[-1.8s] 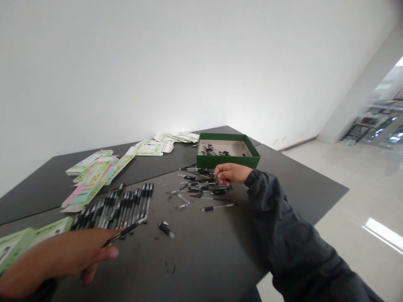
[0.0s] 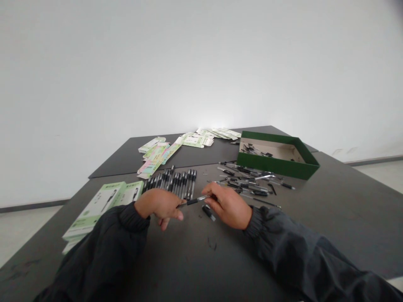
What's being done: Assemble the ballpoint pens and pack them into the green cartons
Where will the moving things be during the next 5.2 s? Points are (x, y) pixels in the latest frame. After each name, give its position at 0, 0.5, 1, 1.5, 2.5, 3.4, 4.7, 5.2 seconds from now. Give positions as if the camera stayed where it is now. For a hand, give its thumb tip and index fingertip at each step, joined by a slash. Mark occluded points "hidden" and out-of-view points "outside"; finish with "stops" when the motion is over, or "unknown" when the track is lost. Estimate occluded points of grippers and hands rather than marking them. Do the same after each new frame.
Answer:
thin black pen refill: hidden hidden hidden hidden (207, 189) (206, 197) (207, 201) hidden
left hand: (181, 218)/(184, 210) (179, 220)/(186, 208) (180, 216)/(182, 213) (178, 214)/(181, 211) (179, 217)/(176, 222) (179, 220)/(182, 217) (179, 223)/(181, 224) (179, 223)/(184, 218)
right hand: (208, 202)/(203, 198) (207, 204)/(204, 203) (228, 182)/(226, 169) (267, 185)/(272, 184) (212, 187)/(212, 187) (208, 197)/(207, 196) (210, 200)/(212, 201) (211, 201)/(197, 202)

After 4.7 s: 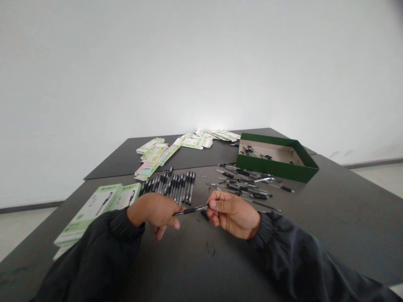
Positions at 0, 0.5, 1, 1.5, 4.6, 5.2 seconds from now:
left hand: (177, 227)/(179, 228) (178, 227)/(182, 222) (177, 228)/(186, 213) (180, 229)/(184, 224) unknown
right hand: (210, 204)/(211, 205) (211, 205)/(196, 205) (212, 208)/(198, 209) (214, 204)/(200, 205) unknown

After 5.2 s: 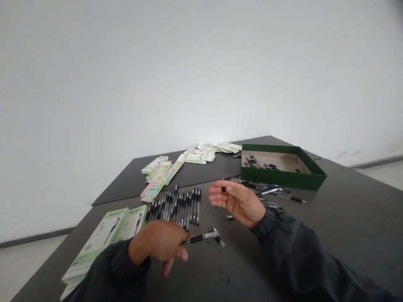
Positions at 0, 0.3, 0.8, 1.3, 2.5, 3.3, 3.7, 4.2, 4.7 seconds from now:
clear ballpoint pen with black grip: (196, 239) (190, 226) (190, 224) (191, 224) (194, 232) (196, 232) (196, 230) (191, 224) (191, 225)
black and clear pen cap: (217, 238) (217, 238) (217, 238) (217, 238) (217, 238) (217, 238) (217, 238) (217, 238) (217, 224)
thin black pen refill: hidden (218, 194) (211, 209) (208, 210) hidden hidden hidden hidden hidden
left hand: (186, 255)/(188, 255) (183, 246)/(189, 238) (183, 244)/(187, 237) (184, 245)/(184, 243) (183, 252)/(189, 248) (184, 253)/(189, 249) (185, 251)/(191, 245) (181, 246)/(187, 237) (182, 247)/(188, 235)
right hand: (229, 185)/(217, 184) (224, 198)/(219, 190) (217, 202)/(214, 203) (211, 210)/(212, 211) (215, 228)/(209, 224) (207, 226)/(207, 227) (203, 250)/(201, 209) (219, 213)/(224, 217) (219, 220)/(220, 219)

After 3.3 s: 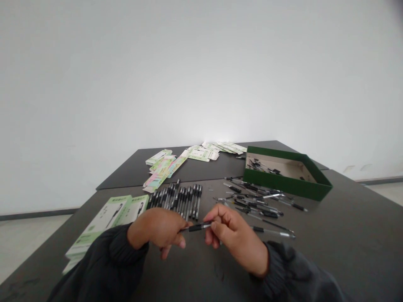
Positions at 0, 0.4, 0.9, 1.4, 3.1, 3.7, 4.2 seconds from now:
clear ballpoint pen with black grip: (195, 227) (194, 225) (190, 218) (191, 220) (201, 211) (211, 199) (198, 207)
black and clear pen cap: (215, 235) (215, 235) (215, 235) (215, 222) (210, 208) (210, 184) hidden
left hand: (182, 246)/(186, 243) (182, 244)/(189, 239) (180, 239)/(185, 231) (180, 240)/(186, 229) (190, 230)/(198, 212) (181, 242)/(184, 206) (171, 256)/(181, 216)
right hand: (207, 223)/(207, 223) (201, 245)/(202, 205) (219, 212)/(223, 216) (218, 219)/(218, 217) (201, 210)/(195, 212) (205, 185)/(212, 190) (201, 198)/(204, 191)

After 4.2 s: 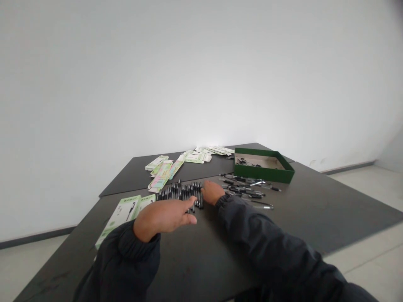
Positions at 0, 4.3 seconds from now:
bunch of black and clear pen parts: (242, 186) (226, 179)
left hand: (194, 220)/(194, 198) (198, 233)/(203, 235)
right hand: (204, 189)/(206, 185) (222, 182)/(221, 177)

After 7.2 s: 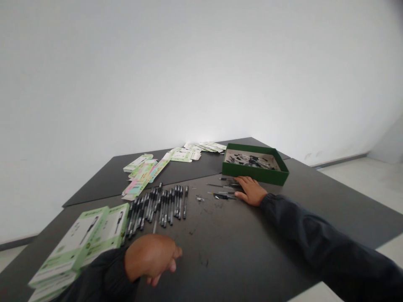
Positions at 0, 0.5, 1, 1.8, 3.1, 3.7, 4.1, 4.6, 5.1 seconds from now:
bunch of pen barrels and refills: (227, 194) (219, 189) (219, 187) (252, 157) (255, 161) hidden hidden hidden hidden
thin pen refill and small parts: hidden hidden hidden (239, 185) (239, 188) (252, 158) hidden hidden hidden
right hand: (236, 193)/(235, 179) (222, 196)/(220, 187) (227, 192)/(225, 188) (251, 157)/(252, 157) (247, 191)/(244, 188) (252, 154)/(252, 156) (220, 195)/(222, 191) (203, 204)/(206, 193) (203, 201)/(199, 201)

